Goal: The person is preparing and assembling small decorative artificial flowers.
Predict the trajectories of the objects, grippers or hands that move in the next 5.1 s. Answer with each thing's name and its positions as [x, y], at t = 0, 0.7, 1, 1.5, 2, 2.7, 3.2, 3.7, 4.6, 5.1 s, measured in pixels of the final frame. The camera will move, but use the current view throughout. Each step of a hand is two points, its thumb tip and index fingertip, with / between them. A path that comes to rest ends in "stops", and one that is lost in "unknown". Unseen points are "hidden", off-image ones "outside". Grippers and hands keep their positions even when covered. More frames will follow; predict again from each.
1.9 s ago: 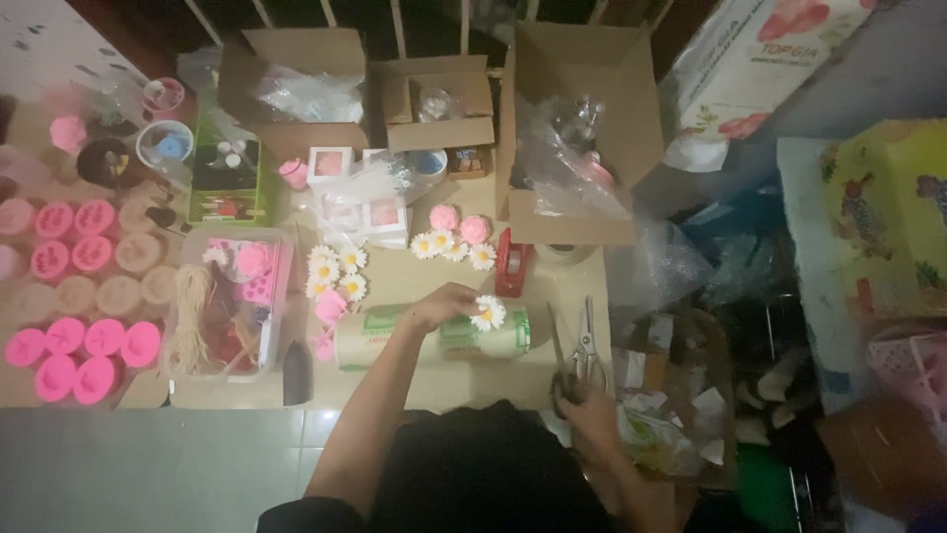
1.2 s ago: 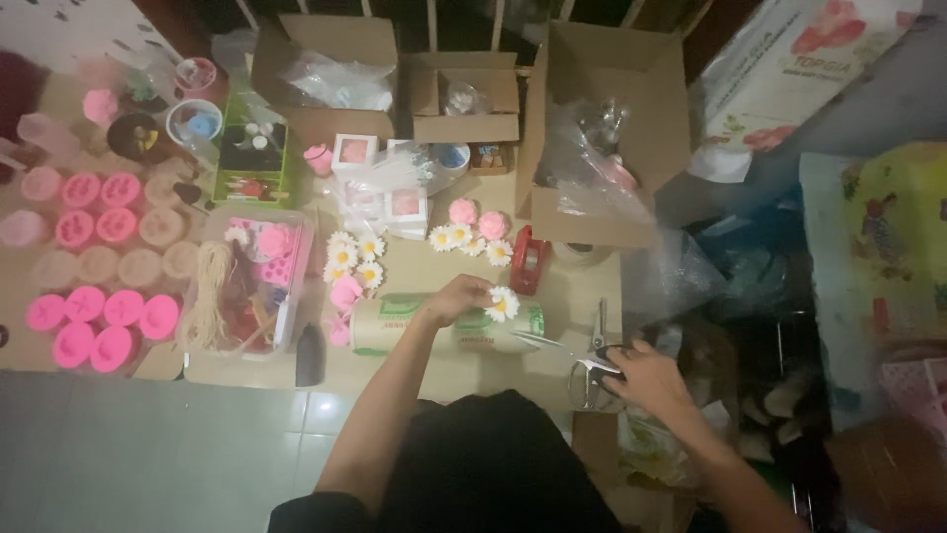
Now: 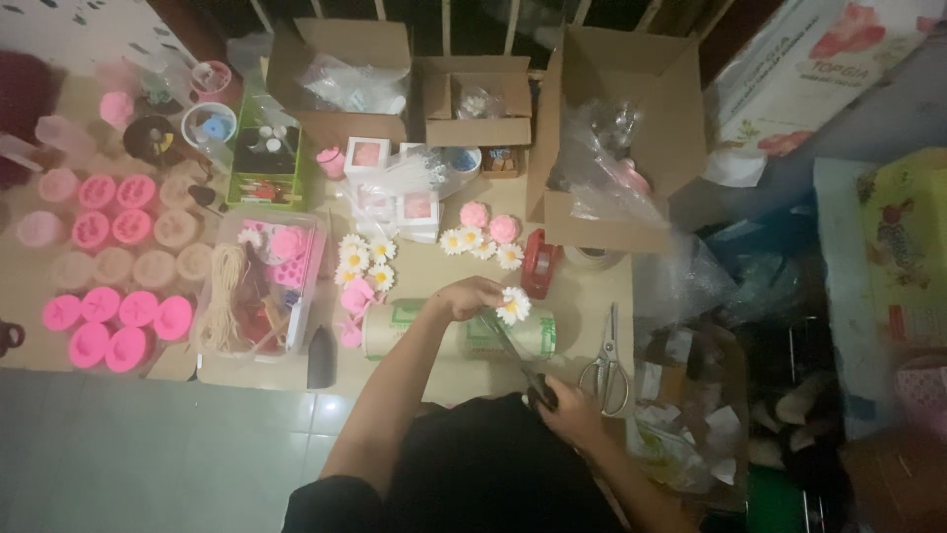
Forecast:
white daisy flower: [512, 306] [494, 274] [513, 256] [549, 252] [569, 285] [583, 409] [558, 396] [563, 309] [547, 291] [555, 295]
black-handled scissors: [524, 366] [578, 387] [592, 373] [595, 448] stops
left hand: [506, 301]/[512, 298] [485, 274]/[491, 275] [500, 257]/[503, 254] [530, 245]/[539, 252] [554, 275]/[565, 279] [577, 372]/[599, 382] [558, 376]/[577, 385] [567, 322]/[566, 297] [546, 295]/[549, 278] [552, 298]/[559, 283]
right hand: [538, 402]/[544, 382] [565, 400]/[572, 399] [577, 390]/[590, 393] [581, 288]/[578, 268] [586, 284]/[584, 269] [604, 382]/[605, 363] [611, 407]/[600, 387] [609, 341]/[620, 322] [628, 284]/[631, 286] [561, 287]/[568, 268]

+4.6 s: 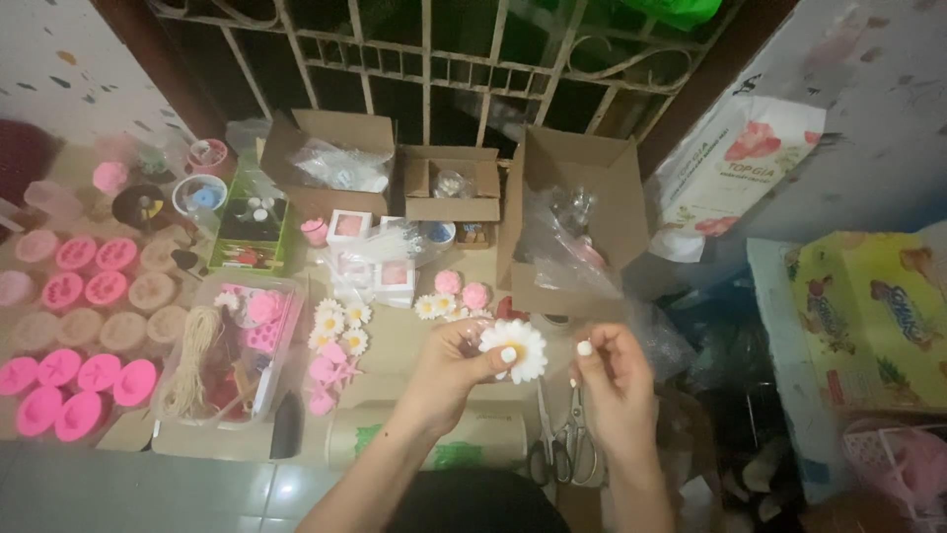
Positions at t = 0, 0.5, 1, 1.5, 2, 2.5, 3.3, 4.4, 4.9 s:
white daisy flower: [513, 351] [521, 355] [526, 365] [527, 364] [538, 345] [540, 363] [530, 380] [527, 394] [534, 408]
left hand: [513, 354]/[515, 340] [518, 357]/[524, 344] [523, 364]/[530, 353] [533, 378]/[530, 351] [537, 361]/[507, 301] [544, 389]/[529, 326] [524, 395]/[529, 368] [524, 404]/[515, 369] [522, 417]/[528, 385]
right hand: [582, 346]/[585, 347] [526, 350]/[532, 333] [523, 371]/[512, 369] [548, 377]/[548, 350] [560, 368]/[563, 344] [569, 355]/[568, 342] [568, 364]/[561, 359] [536, 382]/[515, 377] [534, 385]/[514, 390]

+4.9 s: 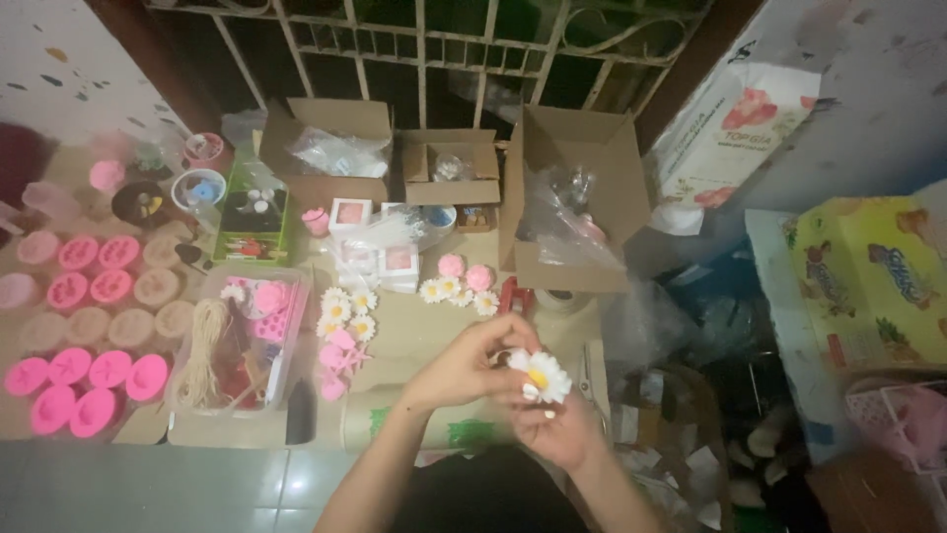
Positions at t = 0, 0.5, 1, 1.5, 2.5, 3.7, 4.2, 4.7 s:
white daisy flower: [540, 378] [533, 351] [515, 334] [521, 332] [517, 307] [416, 308] [402, 308] [402, 308]
left hand: [528, 385]/[534, 354] [523, 357]/[511, 287] [505, 314]/[517, 275] [508, 309]/[529, 298] [499, 298]/[495, 269] [317, 443]/[322, 439] [347, 427]/[343, 421] [349, 425]/[342, 421]
right hand: [539, 356]/[520, 362] [549, 376]/[568, 355] [550, 356]/[551, 328] [547, 338]/[552, 332] [511, 335]/[540, 271] [418, 324]/[417, 297] [460, 321]/[456, 316] [437, 360]/[438, 350]

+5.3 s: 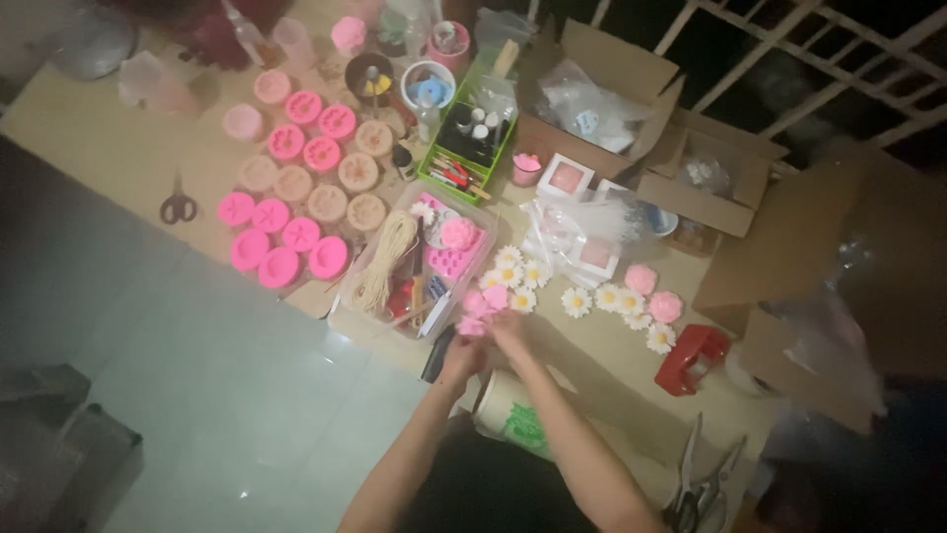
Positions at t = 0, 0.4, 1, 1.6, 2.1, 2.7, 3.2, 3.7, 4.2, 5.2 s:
roll of plastic wrap with green print: [559, 441] [560, 433] [541, 413] [567, 428] [570, 423] [571, 425] [579, 418] [580, 421] [582, 405] [556, 413]
left hand: [482, 343]/[482, 338] [480, 360]/[474, 373] [452, 376]/[451, 391] [488, 366]/[486, 374] [493, 357]/[492, 365] [516, 379]/[528, 376] [524, 372]/[527, 365] [511, 388]/[514, 384] [513, 398]/[517, 396] [528, 410]/[545, 398]
right hand: [482, 318]/[483, 317] [639, 365]/[637, 361] [643, 401]/[627, 405] [666, 445]/[671, 444] [553, 395]/[556, 387] [566, 384]/[563, 382] [546, 386]/[545, 374] [556, 402]/[554, 394] [643, 417]/[675, 414] [542, 317]/[547, 299]

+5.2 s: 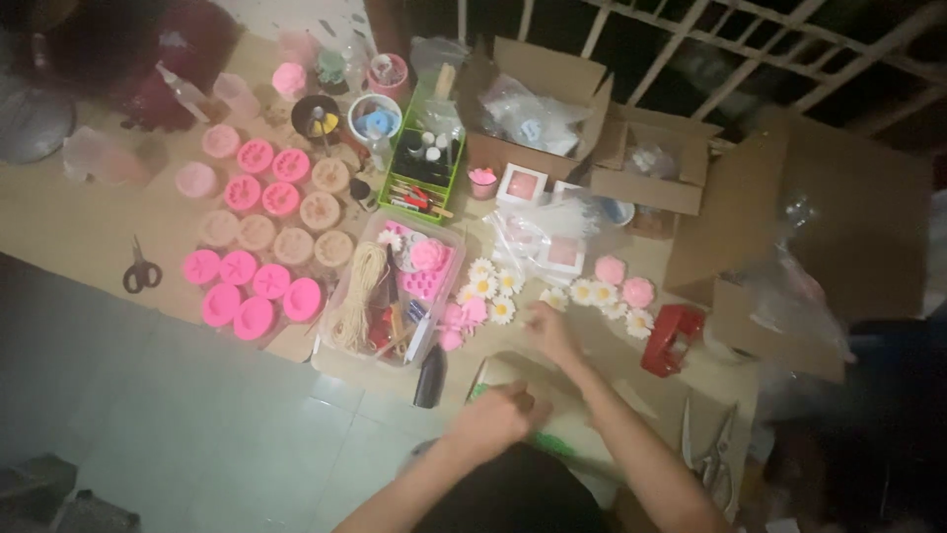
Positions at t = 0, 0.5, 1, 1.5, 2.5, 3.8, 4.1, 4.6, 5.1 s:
white daisy flower: [484, 284] [484, 279] [518, 301] [524, 368] [526, 372] [523, 382] stops
black-handled scissors: [687, 452] [687, 452] [687, 452] [687, 452] [687, 452] hidden [705, 498] outside [591, 523]
left hand: [523, 425]/[537, 410] [518, 427]/[521, 420] [513, 400]/[525, 401] [499, 364]/[525, 366] [512, 351]/[530, 348] [516, 381]/[516, 367] [502, 390]/[521, 379] [527, 375]/[523, 370] [527, 377]/[527, 373]
right hand: [523, 327]/[526, 308] [483, 286]/[495, 274] [523, 313]/[520, 305] [528, 366]/[519, 348] [526, 388]/[519, 355] [666, 429]/[671, 425] [681, 514]/[699, 510] outside [605, 500]/[554, 525]

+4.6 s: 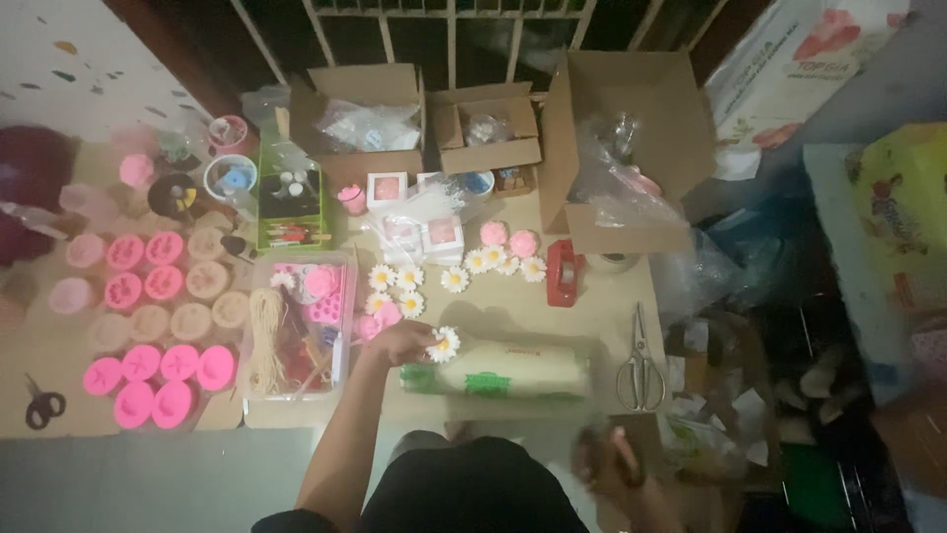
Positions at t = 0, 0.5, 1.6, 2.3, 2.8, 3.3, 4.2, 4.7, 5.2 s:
white daisy flower: [442, 343] [447, 345] [447, 335] [449, 327] [490, 269] [517, 243] [523, 280] [533, 302] [527, 326]
black-handled scissors: [607, 444] [492, 412] [508, 396] [461, 390] [611, 387] [587, 388] stops
left hand: [440, 335]/[439, 334] [441, 337]/[444, 335] [444, 329]/[448, 324] [448, 320]/[447, 322] [475, 264]/[487, 261] [503, 234]/[517, 229] [510, 267]/[520, 264] [518, 290]/[533, 283] [517, 300]/[554, 306]
right hand: [620, 437]/[593, 454] [518, 399]/[485, 439] [543, 405]/[548, 372] [497, 402]/[507, 380] [606, 400]/[625, 403] [627, 347]/[632, 344] [549, 266]/[545, 253] [549, 278]/[555, 266] [541, 311]/[531, 292]

